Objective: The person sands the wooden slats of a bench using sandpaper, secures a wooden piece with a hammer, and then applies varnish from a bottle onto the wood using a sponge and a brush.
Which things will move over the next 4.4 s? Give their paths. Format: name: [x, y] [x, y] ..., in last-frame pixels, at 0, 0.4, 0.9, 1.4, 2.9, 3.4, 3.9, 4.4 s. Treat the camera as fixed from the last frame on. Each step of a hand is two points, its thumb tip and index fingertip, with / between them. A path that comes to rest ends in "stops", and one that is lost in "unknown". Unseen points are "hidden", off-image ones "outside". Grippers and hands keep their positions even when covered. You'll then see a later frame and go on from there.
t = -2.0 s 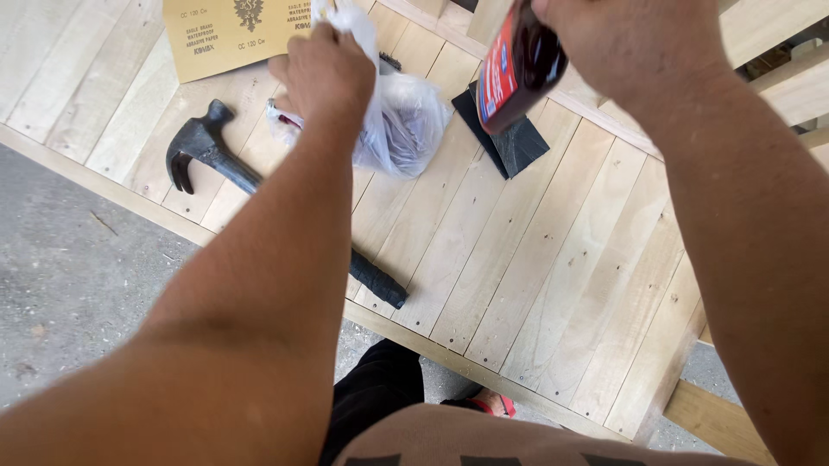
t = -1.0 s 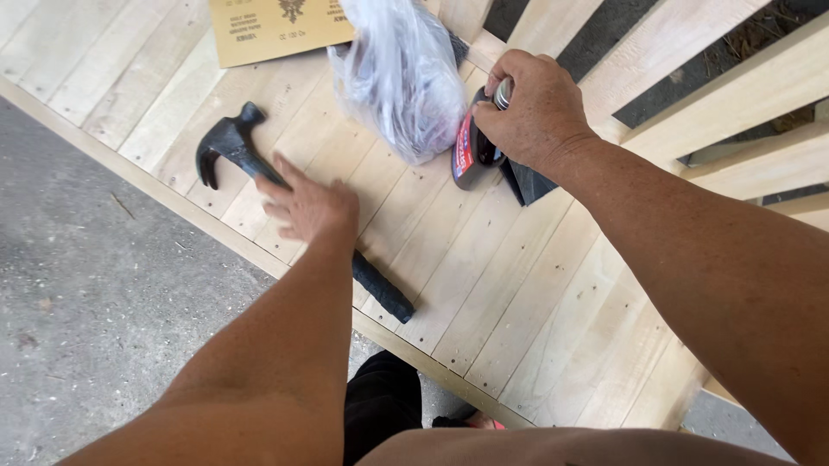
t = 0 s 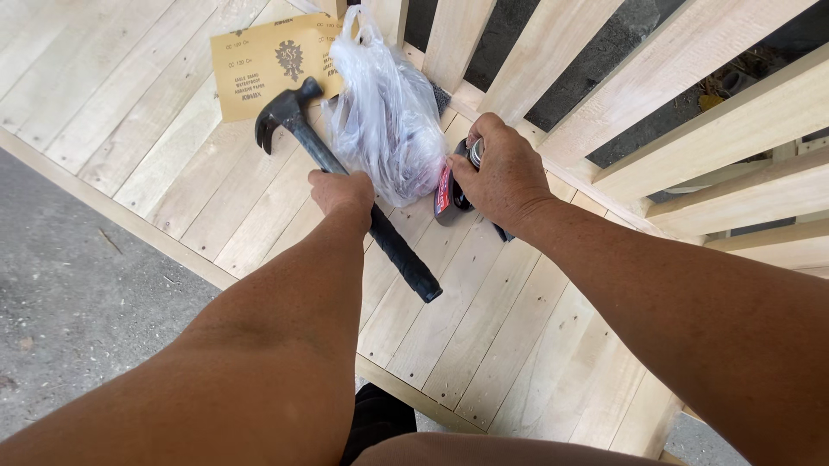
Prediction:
varnish bottle with red label: [456, 186] [460, 180] [586, 174] [488, 184] [452, 174] [471, 182] [605, 200] [544, 203]
white plastic bag: [386, 119] [386, 119] [386, 119] [386, 119] [284, 91] stops
black claw hammer: [343, 185] [348, 191] [392, 197] [330, 197] [296, 184] [266, 155] stops
folded black and tan sandpaper: [503, 230] [503, 230] [503, 230] [503, 230] [503, 230] [503, 230] [556, 208] [392, 186]
silver bottle cap: [477, 153] [486, 139] [649, 144] [532, 153] [478, 138] [509, 147] [668, 182] [593, 185]
left hand: [357, 178]/[328, 177] [368, 177]/[354, 177] [406, 172]/[389, 172] [337, 171]/[319, 176] [326, 144]/[352, 110] [424, 217]/[423, 169] [496, 261]/[524, 230] [374, 200]/[377, 190]
right hand: [450, 159]/[473, 142] [454, 146]/[482, 128] [597, 148]/[612, 138] [503, 157]/[515, 147] [458, 141]/[475, 128] [486, 152]/[502, 144] [622, 180]/[638, 175] [562, 186]/[576, 180]

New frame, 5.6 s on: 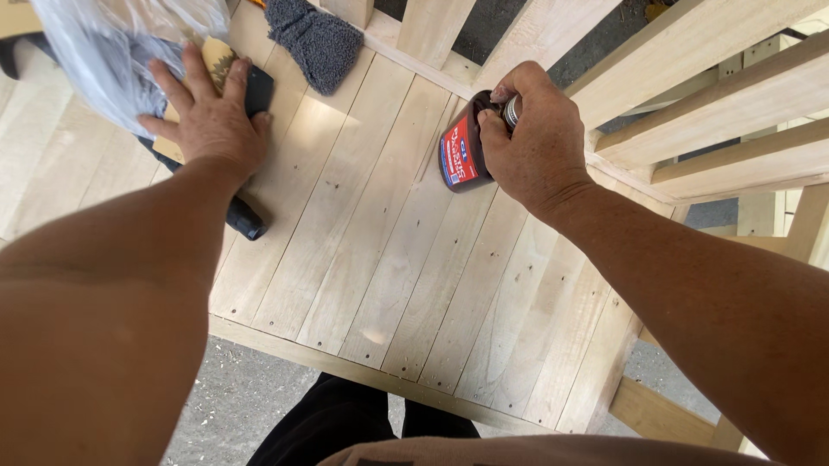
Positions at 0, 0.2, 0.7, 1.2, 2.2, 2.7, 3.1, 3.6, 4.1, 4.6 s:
varnish bottle with red label: [468, 146] [468, 157] [469, 155] [472, 155] hidden hidden hidden [589, 130] [489, 151] hidden
white plastic bag: [123, 52] [90, 66] outside stops
black claw hammer: [158, 153] [198, 182] outside stops
folded black and tan sandpaper: [223, 91] [194, 65] [167, 44] stops
paintbrush wrapped in gray cloth: [301, 26] [301, 26] [289, 30] [326, 95] outside hidden outside [705, 220] [618, 178] outside
silver bottle cap: [512, 111] [507, 118] [504, 114] [509, 108] [539, 86] [562, 69] [562, 69] [562, 69] hidden hidden
left hand: [269, 123]/[247, 64] [225, 99]/[199, 34] [357, 89]/[343, 31] [375, 148]/[364, 131] outside/[793, 55] unknown
right hand: [487, 116]/[504, 97] [484, 119]/[500, 102] [481, 118]/[499, 101] [482, 111]/[501, 93] outside/[795, 24] unknown

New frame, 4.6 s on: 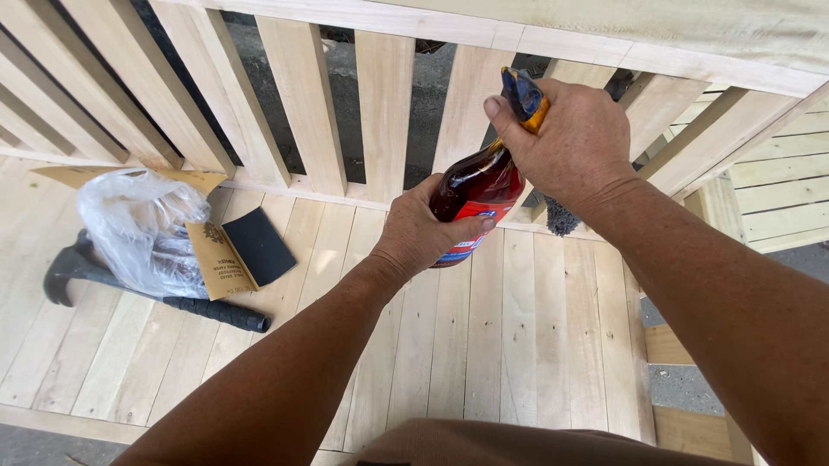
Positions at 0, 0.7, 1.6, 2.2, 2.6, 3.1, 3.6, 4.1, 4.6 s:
varnish bottle with red label: [474, 201] [551, 200] [459, 215] [470, 208] [485, 212] [462, 205] [487, 201] [516, 160] [532, 144]
paintbrush wrapped in gray cloth: [544, 153] [612, 103] [526, 267] [614, 158] [637, 127] [692, 78] [675, 129] [650, 168] [648, 176]
left hand: [493, 228]/[465, 191] [521, 190]/[490, 161] [448, 202]/[437, 190] [464, 205]/[442, 182] [490, 206]/[461, 173] [484, 195]/[450, 163] [497, 207]/[456, 167] [479, 202]/[454, 150] [478, 188]/[464, 135]
right hand: [489, 116]/[519, 135] [545, 58]/[579, 65] [499, 239]/[495, 237] [652, 115]/[611, 131] [680, 67]/[623, 84] [696, 74]/[688, 48] [719, 78]/[666, 91] [658, 134]/[632, 145] [657, 143]/[630, 151]

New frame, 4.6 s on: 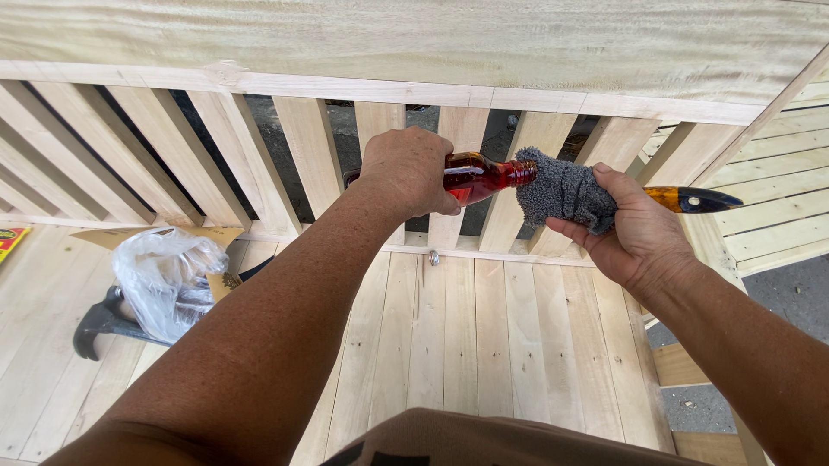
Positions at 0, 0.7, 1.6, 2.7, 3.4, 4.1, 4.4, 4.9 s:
varnish bottle with red label: [453, 180] [453, 219] [458, 184] [482, 183] [481, 207] [485, 211] [489, 225] [481, 220]
paintbrush wrapped in gray cloth: [601, 195] [616, 152] [615, 181] [630, 179] [640, 176] [645, 186] [645, 170] [662, 158]
left hand: [454, 222]/[437, 178] [483, 228]/[446, 202] [467, 225]/[447, 186] [480, 224]/[462, 182] [502, 235]/[469, 197] [503, 242]/[476, 204] [518, 241]/[482, 208] [506, 246]/[472, 208]
right hand: [601, 167]/[583, 176] [625, 116]/[601, 124] [615, 151]/[606, 167] [630, 145]/[602, 155] [636, 141]/[605, 141] [628, 148]/[601, 157] [625, 129]/[592, 137] [656, 113]/[619, 116]

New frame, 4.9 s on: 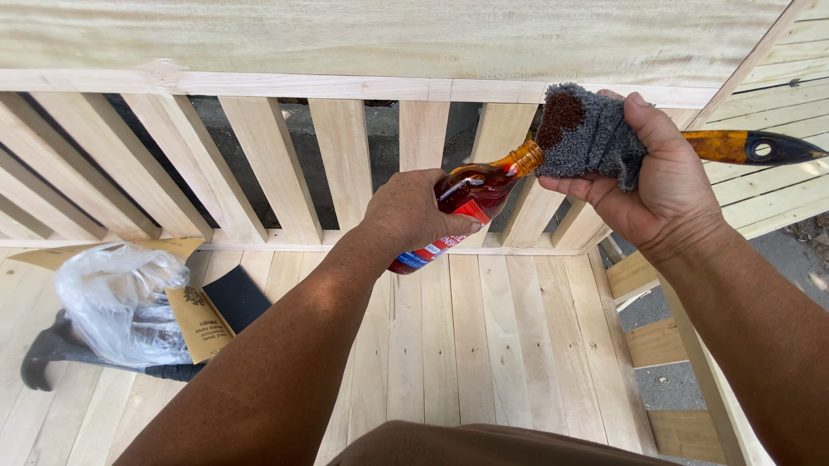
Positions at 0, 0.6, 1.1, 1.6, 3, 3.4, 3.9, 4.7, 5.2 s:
varnish bottle with red label: [456, 207] [464, 173] [470, 181] [475, 163] [481, 185] [481, 178] [490, 178] [646, 149] [704, 173]
paintbrush wrapped in gray cloth: [637, 140] [637, 145] [642, 135] [631, 154] [645, 133] [657, 133] [669, 129] [807, 103] outside
left hand: [482, 234]/[447, 195] [474, 216]/[454, 174] [494, 217]/[459, 174] [477, 208]/[461, 163] [512, 203]/[471, 166] [501, 212]/[466, 168] [506, 212]/[472, 173] [597, 193]/[568, 144] [685, 179]/[600, 141]
right hand: [633, 92]/[595, 96] [630, 104]/[597, 107] [634, 94]/[603, 93] [616, 118]/[591, 122] [626, 99]/[597, 95] [663, 88]/[631, 84] [670, 88]/[637, 80] [818, 56]/[760, 57] outside/[823, 44]

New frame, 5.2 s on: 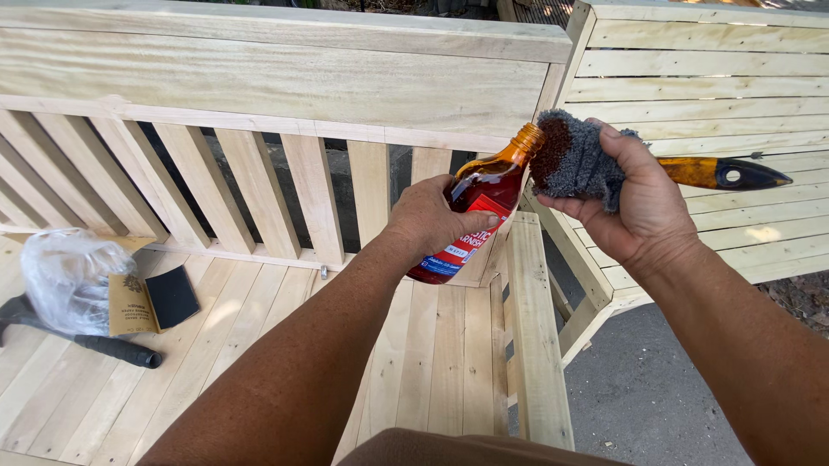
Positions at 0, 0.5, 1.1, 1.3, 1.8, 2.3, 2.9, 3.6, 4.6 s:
varnish bottle with red label: [471, 212] [455, 204] [423, 284] [414, 296] [424, 310] stops
paintbrush wrapped in gray cloth: [627, 166] [605, 193] [586, 279] [553, 290] [570, 313] [576, 326] [640, 278] [631, 238] [515, 225]
left hand: [502, 224]/[458, 194] [477, 233]/[446, 200] [446, 300]/[432, 270] [435, 313]/[425, 279] [435, 331]/[425, 297] [417, 351]/[386, 311] [554, 436]/[489, 389] [541, 438]/[499, 411] [518, 358]/[501, 369]
right hand: [611, 128]/[586, 123] [572, 171]/[551, 162] [591, 238]/[566, 253] [551, 257]/[541, 267] [576, 283]/[557, 288] [549, 332]/[555, 306] [632, 253]/[619, 250] [638, 212]/[616, 216] [516, 202]/[519, 201]

